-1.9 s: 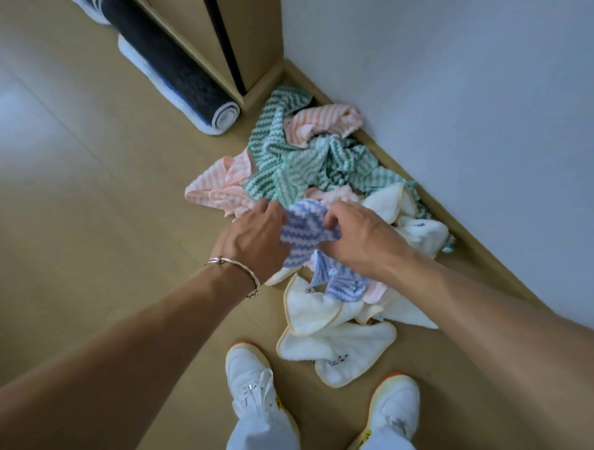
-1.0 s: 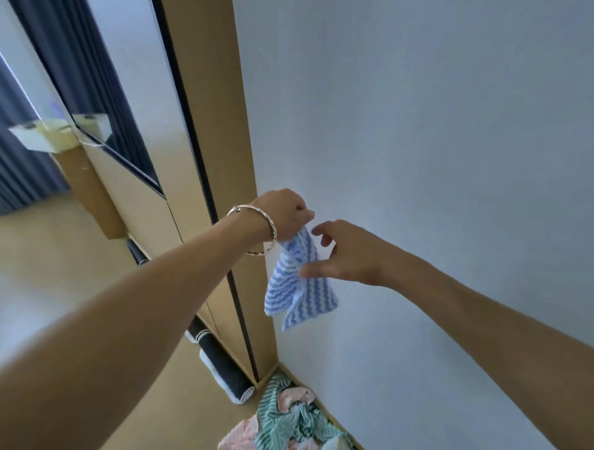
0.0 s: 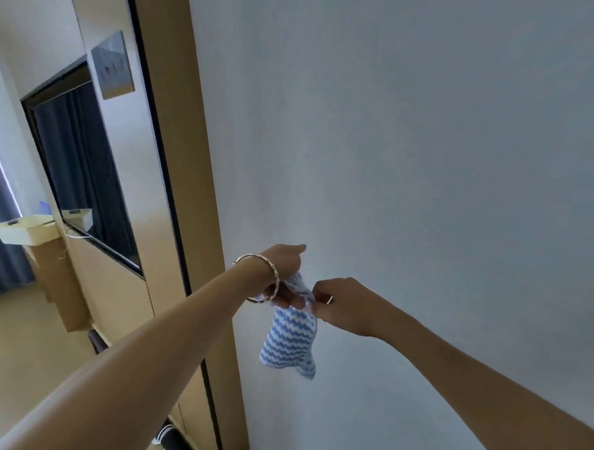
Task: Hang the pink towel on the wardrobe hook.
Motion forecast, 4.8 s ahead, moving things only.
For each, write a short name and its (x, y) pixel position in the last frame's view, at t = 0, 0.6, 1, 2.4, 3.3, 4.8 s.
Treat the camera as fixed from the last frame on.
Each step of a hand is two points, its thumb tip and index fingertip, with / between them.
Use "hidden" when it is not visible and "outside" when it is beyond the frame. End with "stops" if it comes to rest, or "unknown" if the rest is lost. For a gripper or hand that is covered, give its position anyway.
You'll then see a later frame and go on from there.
blue and white zigzag towel: (291, 332) (355, 420) outside hidden hidden hidden
left hand: (291, 269)/(306, 250) (364, 358)/(341, 362) outside unknown
right hand: (306, 303)/(318, 310) (416, 394)/(424, 412) outside unknown

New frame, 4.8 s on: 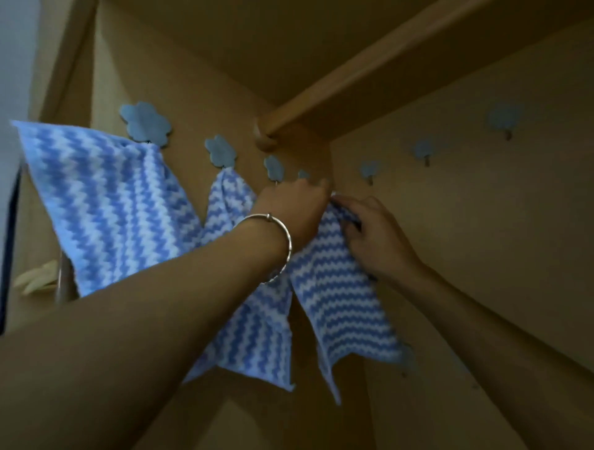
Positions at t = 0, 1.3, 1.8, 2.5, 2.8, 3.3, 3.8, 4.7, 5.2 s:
blue and white zigzag towel: (342, 292) (283, 224) (288, 239) hidden hidden hidden hidden hidden hidden
left hand: (313, 198)/(319, 186) (293, 242)/(280, 220) (302, 364)/(306, 314) unknown
right hand: (342, 215)/(329, 189) (279, 267)/(275, 250) (280, 377)/(288, 354) unknown

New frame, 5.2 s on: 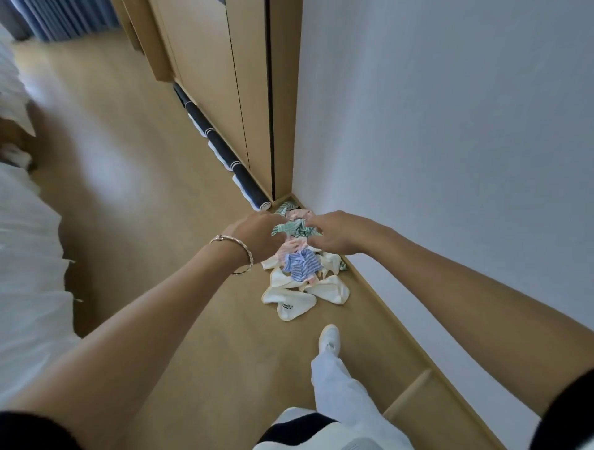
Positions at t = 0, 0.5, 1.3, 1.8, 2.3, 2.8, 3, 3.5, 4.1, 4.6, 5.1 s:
blue and white zigzag towel: (302, 264) (302, 264) (302, 264) (302, 264) (298, 262) (295, 208) (300, 176) (324, 131) (367, 123) (452, 237) outside
left hand: (284, 230)/(287, 218) (283, 198)/(285, 193) (282, 241)/(285, 239) (288, 263)/(291, 262) (285, 258)/(286, 258) (282, 199)/(285, 192) (282, 165)/(282, 167) (301, 96)/(296, 96) (369, 77)/(367, 76) (479, 174)/(471, 152) unknown
right hand: (308, 236)/(304, 218) (300, 197)/(296, 200) (298, 241)/(296, 242) (303, 261)/(302, 260) (302, 255)/(303, 251) (312, 200)/(314, 202) (318, 164)/(321, 165) (368, 109)/(364, 112) (379, 102)/(396, 109) (500, 230)/(506, 258) unknown

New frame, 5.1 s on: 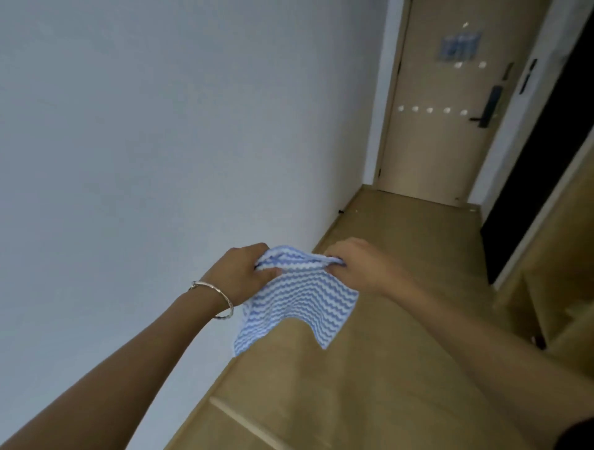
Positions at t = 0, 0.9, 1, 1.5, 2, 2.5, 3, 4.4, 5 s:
blue and white zigzag towel: (295, 292) (499, 166) (538, 156) outside outside outside outside outside outside
left hand: (281, 266)/(265, 271) (515, 177)/(501, 177) (565, 166)/(540, 171) outside outside outside outside outside outside
right hand: (328, 265)/(337, 276) (535, 196)/(525, 193) (573, 193)/(563, 191) outside outside outside outside outside outside

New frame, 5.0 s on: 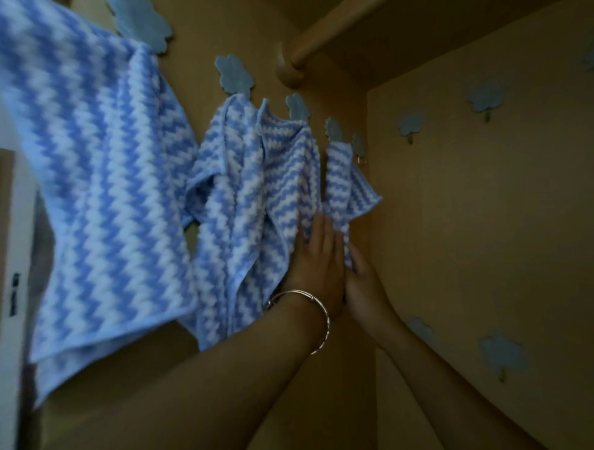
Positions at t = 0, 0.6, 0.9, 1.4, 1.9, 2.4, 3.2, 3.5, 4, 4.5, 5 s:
blue and white zigzag towel: (345, 195) (251, 252) hidden hidden hidden hidden hidden hidden hidden hidden hidden
right hand: (329, 255)/(330, 227) outside unknown

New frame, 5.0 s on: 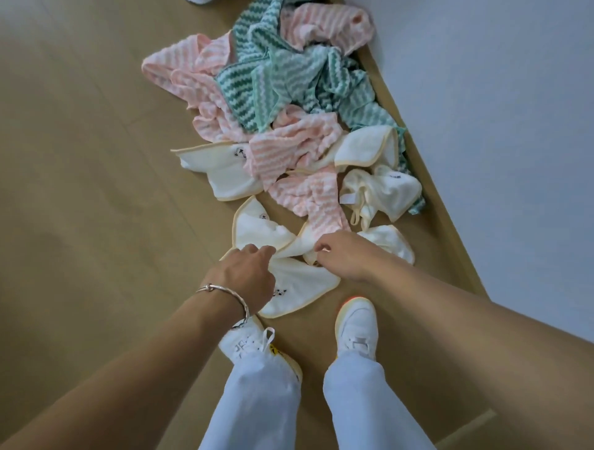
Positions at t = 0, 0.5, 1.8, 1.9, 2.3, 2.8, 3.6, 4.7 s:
right hand: (321, 249)/(313, 250) (325, 231)/(329, 240) unknown

